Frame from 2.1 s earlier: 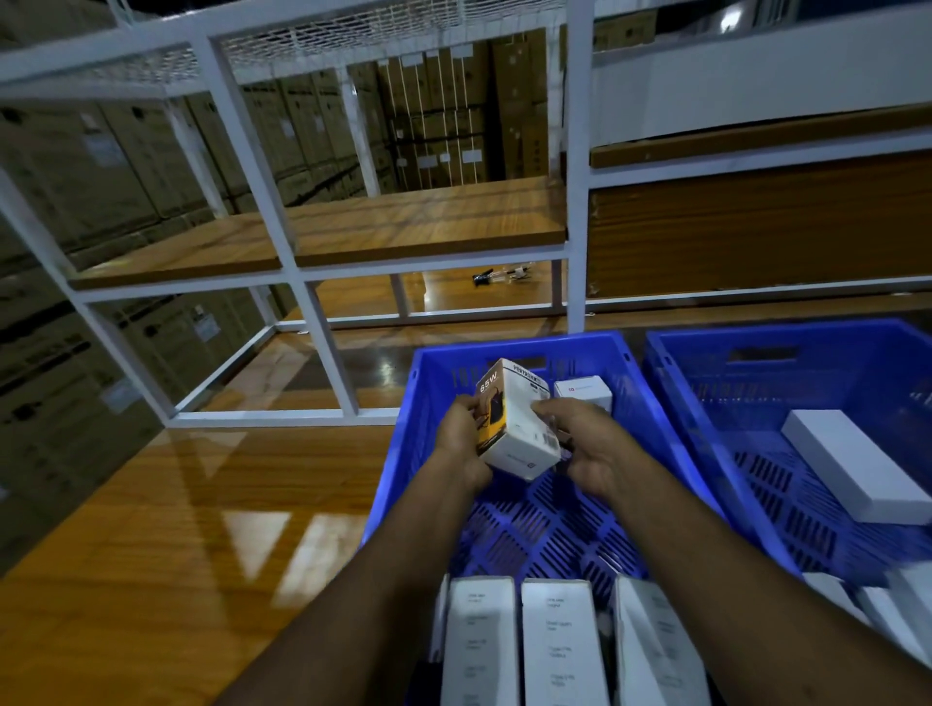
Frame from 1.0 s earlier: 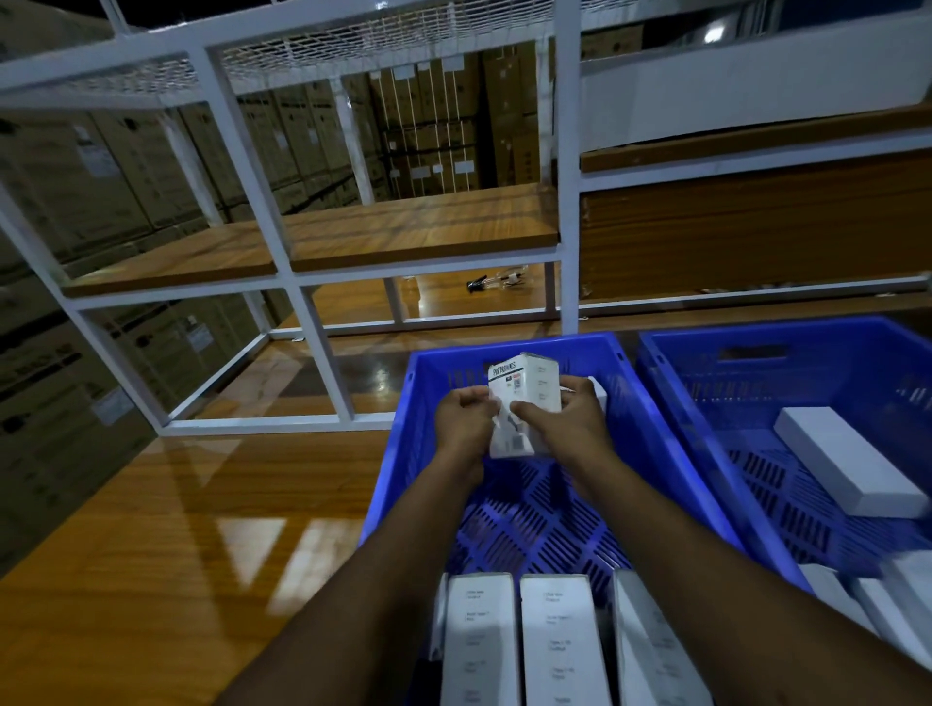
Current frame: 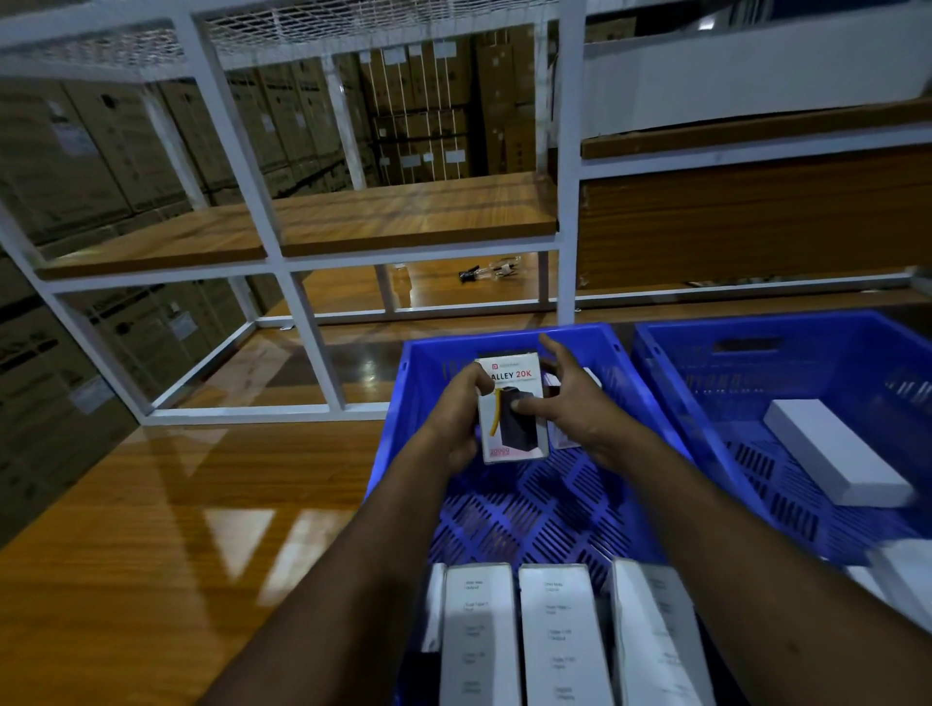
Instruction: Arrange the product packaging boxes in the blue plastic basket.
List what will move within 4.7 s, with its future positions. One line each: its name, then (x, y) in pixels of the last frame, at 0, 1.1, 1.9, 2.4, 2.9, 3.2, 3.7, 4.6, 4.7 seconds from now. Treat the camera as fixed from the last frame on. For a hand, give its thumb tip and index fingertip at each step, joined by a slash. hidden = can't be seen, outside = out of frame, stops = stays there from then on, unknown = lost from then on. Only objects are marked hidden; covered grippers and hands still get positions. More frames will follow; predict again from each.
white Halley product box: (481, 636) (481, 636) (481, 636) (486, 638) (484, 553) (502, 473) (486, 422) (473, 428) (472, 436)
left hand: (492, 392)/(519, 385) (410, 357)/(416, 361) (431, 368)/(434, 375) (454, 407)/(454, 415) (453, 407)/(458, 420) (512, 437)/(490, 433) (456, 401)/(481, 421) (404, 374)/(466, 396) (422, 372)/(468, 402)
right hand: (513, 406)/(536, 334) (555, 392)/(549, 366) (472, 455)/(495, 469) (444, 627)/(476, 580) (448, 518)/(476, 503) (492, 414)/(509, 434) (507, 382)/(494, 397) (521, 351)/(494, 367) (488, 377)/(483, 367)

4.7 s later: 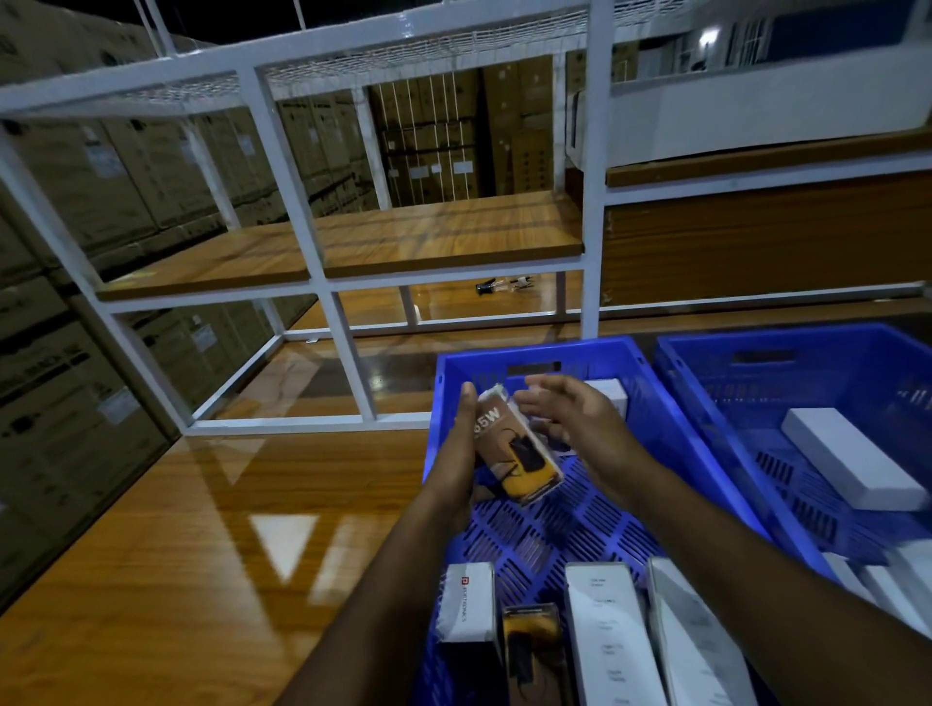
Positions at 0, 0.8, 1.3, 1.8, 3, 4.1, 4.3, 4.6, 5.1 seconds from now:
white Halley product box: (513, 445) (516, 393) (506, 402) (507, 421) stops
white Halley product box: (613, 638) (613, 638) (613, 638) (613, 638) (610, 656) (582, 462) (573, 428) (586, 425) (600, 439)
left hand: (469, 387)/(507, 414) (480, 434)/(458, 413) (470, 439)/(459, 409) (472, 438)/(465, 407) (531, 452)/(520, 444) (609, 464)/(564, 445) (558, 408)/(579, 425) (543, 405)/(582, 432) (570, 424)/(587, 435)
right hand: (530, 392)/(524, 382) (532, 402)/(528, 352) (522, 405)/(510, 367) (539, 427)/(513, 378) (529, 616)/(591, 601) (603, 394)/(584, 409) (630, 379)/(600, 389) (612, 375)/(598, 385) (602, 384)/(606, 386)

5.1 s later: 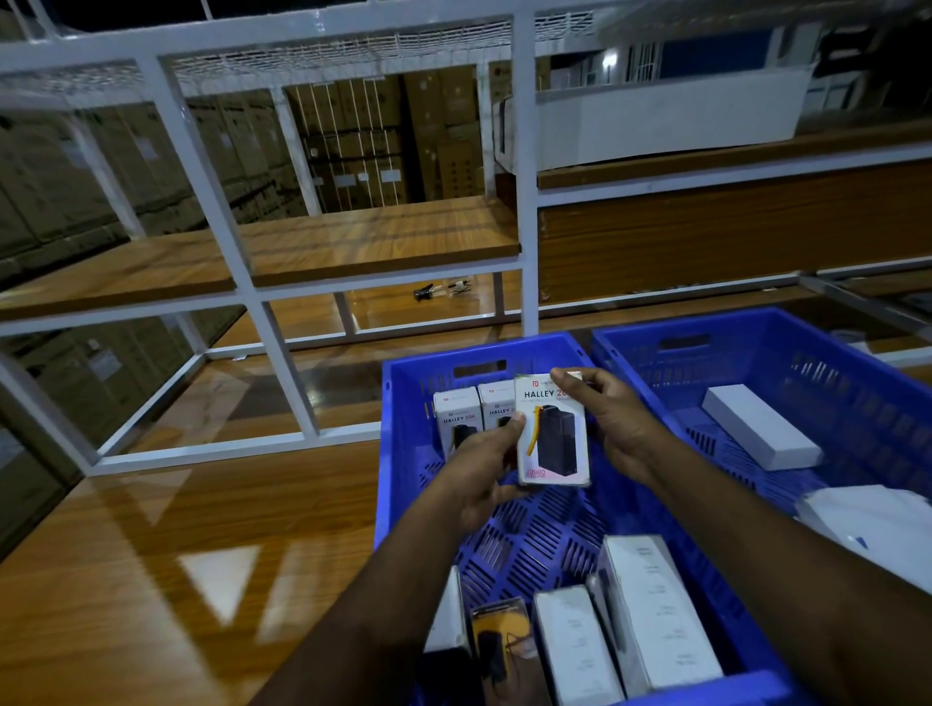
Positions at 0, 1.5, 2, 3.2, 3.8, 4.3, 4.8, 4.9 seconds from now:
white Halley product box: (447, 619) (447, 619) (447, 619) (473, 498) (494, 429) (479, 427) (491, 437) (493, 438)
left hand: (523, 417)/(539, 426) (455, 416)/(452, 412) (423, 406)/(424, 405) (436, 437)/(440, 421) (466, 423)/(484, 428) (446, 415)/(463, 433) (493, 473)/(482, 398) (490, 473)/(479, 391)
right hand: (551, 375)/(553, 378) (553, 409)/(549, 393) (537, 426)/(534, 398) (482, 488)/(486, 445) (503, 392)/(491, 409) (504, 393)/(500, 406) (499, 414)/(502, 417) (500, 433)/(504, 429)

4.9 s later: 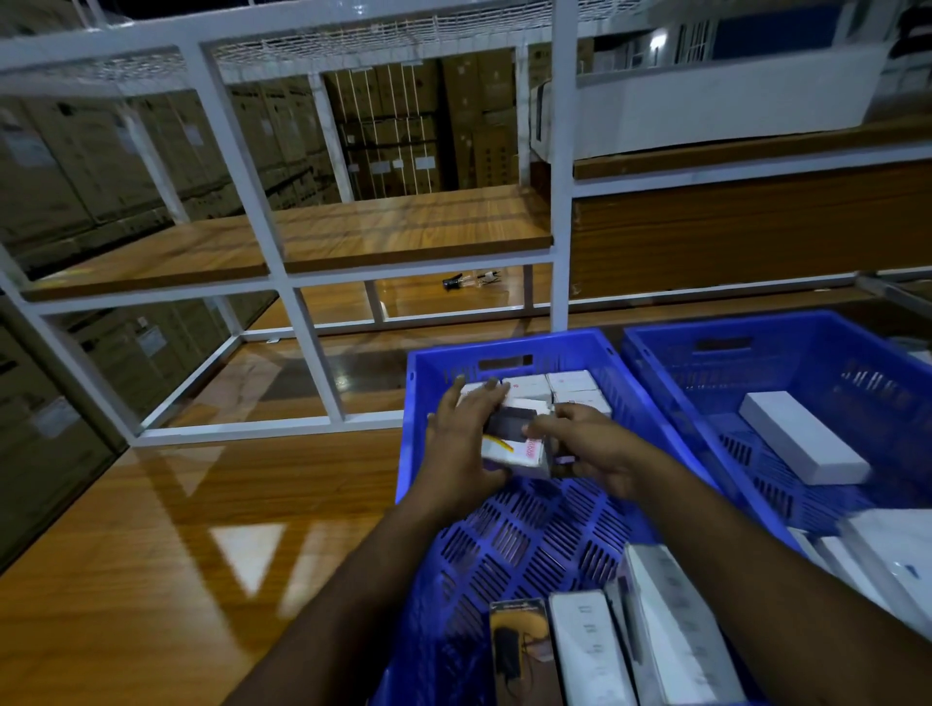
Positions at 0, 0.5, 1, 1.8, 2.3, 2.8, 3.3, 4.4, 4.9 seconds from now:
white Halley product box: (514, 435) (494, 407) (489, 415) (525, 423) (532, 435) stops
white Halley product box: (679, 627) (679, 627) (679, 627) (679, 627) (679, 627) (679, 627) (674, 645) (558, 427) (553, 423)
left hand: (510, 470)/(502, 386) (465, 381)/(490, 396) (509, 420)/(471, 400) (436, 393)/(417, 391) (462, 403)/(451, 406) (498, 435)/(490, 444) (564, 456)/(549, 468) (523, 423)/(562, 429) (515, 425)/(530, 462)
right hand: (522, 431)/(526, 426) (481, 474)/(510, 399) (491, 460)/(511, 372) (541, 424)/(526, 381) (566, 438)/(540, 393) (567, 483)/(613, 494) (597, 584)/(621, 554) (577, 383)/(551, 407) (546, 415)/(551, 380)

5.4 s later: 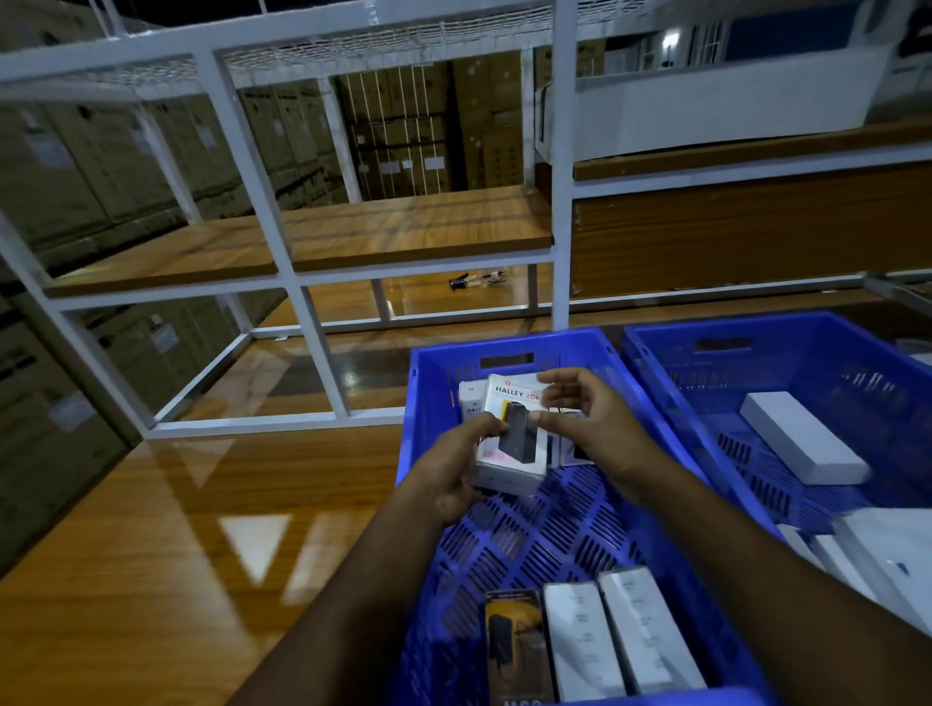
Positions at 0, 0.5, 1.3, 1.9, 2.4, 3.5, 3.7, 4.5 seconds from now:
white Halley product box: (514, 434) (514, 443) (476, 431) (485, 427) stops
white Halley product box: (650, 630) (650, 630) (650, 630) (650, 630) (647, 635) (582, 473) (581, 471) (569, 446)
left hand: (506, 433)/(516, 433) (493, 434)/(482, 412) (439, 431)/(430, 406) (471, 438)/(462, 416) (550, 488)/(527, 470) (595, 496)/(557, 460) (609, 489)/(561, 446) (545, 435)/(565, 436)
right hand: (532, 414)/(540, 380) (529, 432)/(524, 380) (496, 427)/(482, 387) (530, 433)/(524, 394) (602, 578)/(625, 574) (585, 436)/(602, 416) (590, 429)/(603, 411) (588, 404)/(581, 419)

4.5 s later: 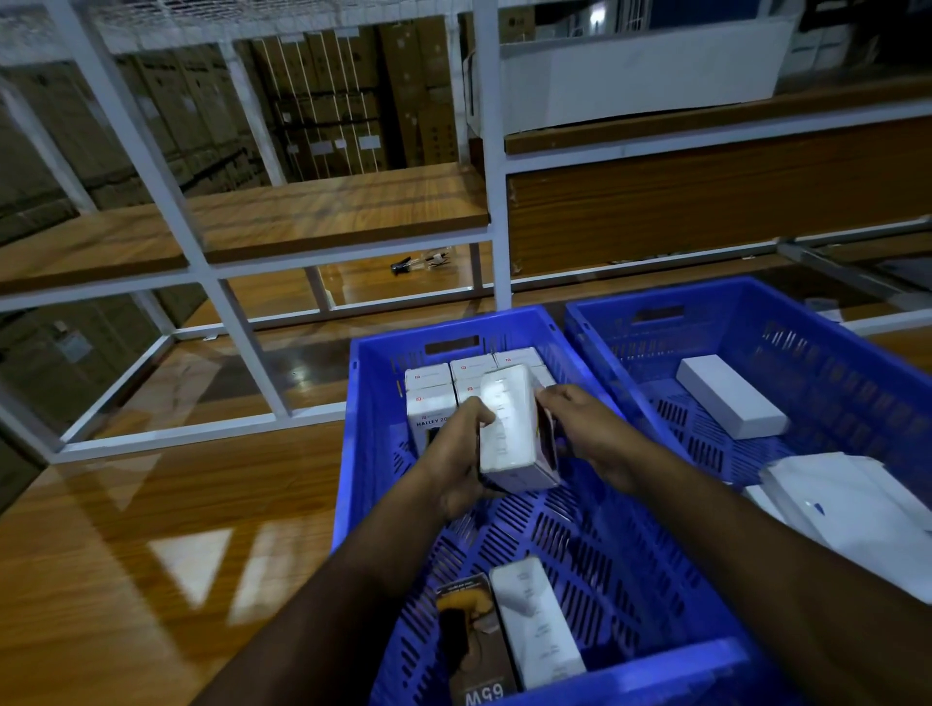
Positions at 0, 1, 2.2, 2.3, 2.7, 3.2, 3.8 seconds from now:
white Halley product box: (517, 428) (499, 431) (513, 449) (517, 455) (531, 431) (527, 428) (541, 406)
left hand: (492, 419)/(513, 418) (463, 400)/(508, 411) (532, 397)/(499, 413) (543, 412)/(499, 420) (511, 416)/(478, 412) (488, 404)/(462, 403) (458, 414)/(438, 408)
right hand: (533, 384)/(528, 399) (529, 389)/(512, 378) (504, 436)/(515, 383) (515, 453)/(514, 397) (546, 436)/(533, 391) (545, 423)/(542, 391) (495, 470)/(499, 446)

